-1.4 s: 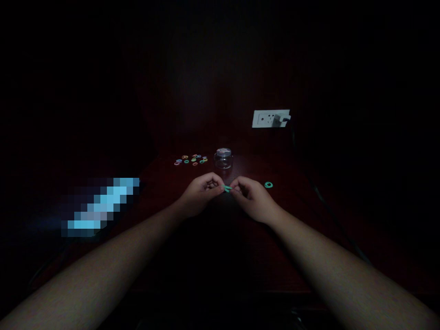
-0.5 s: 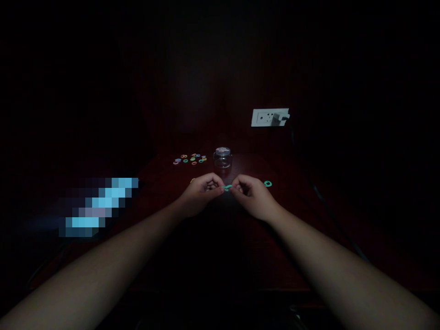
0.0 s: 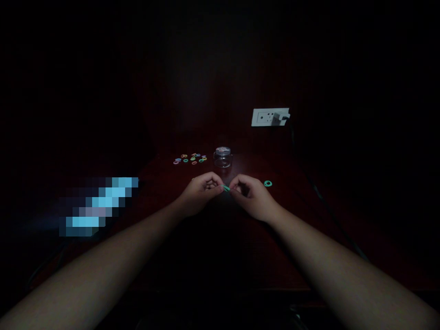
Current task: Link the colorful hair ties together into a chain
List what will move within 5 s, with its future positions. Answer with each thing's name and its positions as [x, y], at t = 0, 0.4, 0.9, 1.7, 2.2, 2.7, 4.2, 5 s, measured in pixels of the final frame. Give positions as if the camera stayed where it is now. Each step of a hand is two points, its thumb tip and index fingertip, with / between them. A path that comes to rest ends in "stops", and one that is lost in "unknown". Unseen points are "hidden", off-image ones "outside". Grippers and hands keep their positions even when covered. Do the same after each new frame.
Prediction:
right hand: [231, 192]/[231, 193] [232, 191]/[235, 191] [231, 194]/[231, 195] [229, 196]/[231, 196] [228, 195]/[230, 195] [225, 197]/[230, 194] [230, 192]/[231, 191] [232, 182]/[235, 180]

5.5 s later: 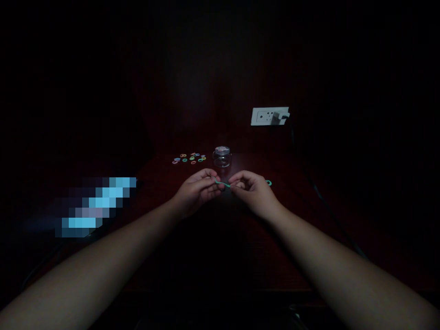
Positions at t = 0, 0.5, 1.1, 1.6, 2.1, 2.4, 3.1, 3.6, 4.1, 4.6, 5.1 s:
green hair tie: [224, 184] [226, 186] [226, 186] [218, 176] [215, 183] [220, 187] [220, 180] [224, 190] stops
left hand: [218, 181]/[216, 176] [222, 188]/[217, 179] [223, 184]/[216, 177] [207, 168]/[196, 165] [215, 175]/[205, 170] [221, 180]/[211, 174] [223, 181]/[219, 178] [221, 181]/[221, 178] [223, 183]/[222, 182] [225, 187]/[220, 187] [225, 188]/[218, 186]
right hand: [229, 188]/[230, 184] [231, 188]/[233, 188] [231, 187]/[231, 189] [232, 185]/[232, 188] [230, 190]/[230, 186] [230, 191]/[223, 188] [228, 193]/[218, 192] [228, 193]/[217, 192] [229, 182]/[225, 185] [227, 185]/[228, 185] [226, 186]/[229, 186]

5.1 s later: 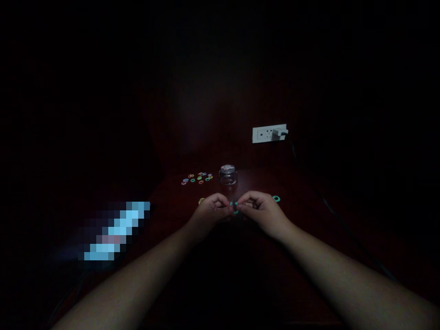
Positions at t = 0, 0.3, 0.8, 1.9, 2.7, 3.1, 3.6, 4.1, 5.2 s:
left hand: [234, 209]/[228, 207] [234, 209]/[229, 206] [233, 209]/[227, 203] [237, 213]/[234, 205] [236, 212]/[234, 203] [237, 214]/[232, 202] [236, 212]/[231, 205] [233, 206]/[228, 197] [234, 213]/[233, 208]
right hand: [236, 207]/[238, 207] [236, 206]/[239, 206] [236, 206]/[238, 207] [236, 205]/[239, 206] [235, 207]/[238, 209] [235, 211]/[238, 213] [237, 215]/[237, 215] [235, 213]/[235, 217] [236, 212]/[239, 218]

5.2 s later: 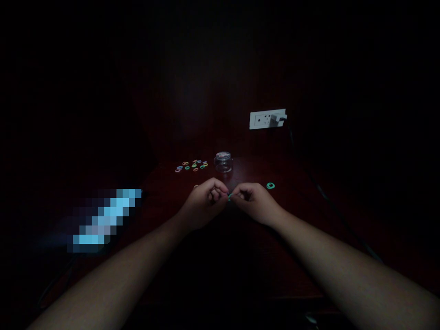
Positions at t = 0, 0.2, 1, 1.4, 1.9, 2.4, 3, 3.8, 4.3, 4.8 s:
green hair tie: [229, 197] [229, 197] [225, 193] [216, 183] [228, 193] [215, 181] [228, 194] [229, 194] [225, 195] [230, 219]
left hand: [228, 199]/[227, 194] [228, 198]/[226, 194] [222, 186]/[214, 185] [216, 181]/[209, 179] [226, 193]/[221, 190] [213, 178]/[207, 178] [225, 190]/[220, 188] [227, 193]/[222, 191] [223, 189]/[214, 189] [227, 216]/[221, 215]
right hand: [231, 198]/[233, 204] [230, 199]/[231, 199] [229, 198]/[233, 202] [231, 200]/[232, 199] [228, 200]/[231, 207] [230, 202]/[233, 208] [230, 200]/[231, 207] [230, 201]/[232, 207] [229, 201]/[231, 208] [234, 221]/[237, 232]

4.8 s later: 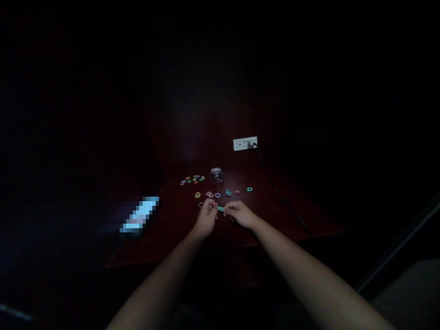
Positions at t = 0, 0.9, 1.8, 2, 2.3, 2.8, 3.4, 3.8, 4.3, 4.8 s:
green hair tie: [221, 209] [218, 214] [223, 220] [226, 220] [225, 219] [224, 218] [224, 222] [225, 223] [224, 222] [241, 194]
left hand: [219, 207]/[215, 206] [216, 211]/[212, 209] [221, 215]/[219, 214] [225, 217]/[222, 215] [222, 215]/[218, 213] [222, 215]/[219, 212] [223, 217]/[222, 216] [222, 217]/[222, 216] [220, 216]/[220, 216] [238, 194]/[237, 192]
right hand: [223, 209]/[225, 217] [227, 215]/[229, 219] [229, 220]/[231, 221] [228, 221]/[229, 221] [228, 221]/[230, 221] [229, 221]/[230, 220] [232, 222]/[230, 222] [225, 224]/[226, 223] [226, 221]/[233, 227] [260, 211]/[263, 215]

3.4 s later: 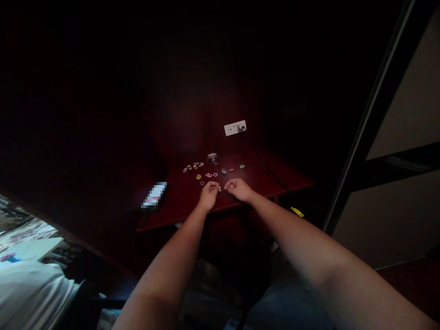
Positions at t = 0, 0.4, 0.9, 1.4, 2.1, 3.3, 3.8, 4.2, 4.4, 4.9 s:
green hair tie: [220, 189] [221, 190] [220, 190] [233, 170] [241, 166] stops
red hair tie: [196, 169] [196, 169] [196, 169] [196, 169] [196, 169] hidden hidden hidden hidden [211, 170]
left hand: [220, 188]/[219, 187] [219, 188]/[219, 187] [217, 188]/[217, 187] [232, 170]/[230, 169] [240, 160]/[240, 160] [204, 160]/[203, 159] unknown
right hand: [227, 190]/[225, 190] [221, 192]/[223, 192] [222, 189]/[228, 194] [250, 181]/[253, 184] [246, 176]/[249, 178] [246, 176]/[250, 180] [246, 176]/[250, 180] [246, 176]/[250, 180] [247, 176]/[250, 180] [235, 178]/[239, 181]

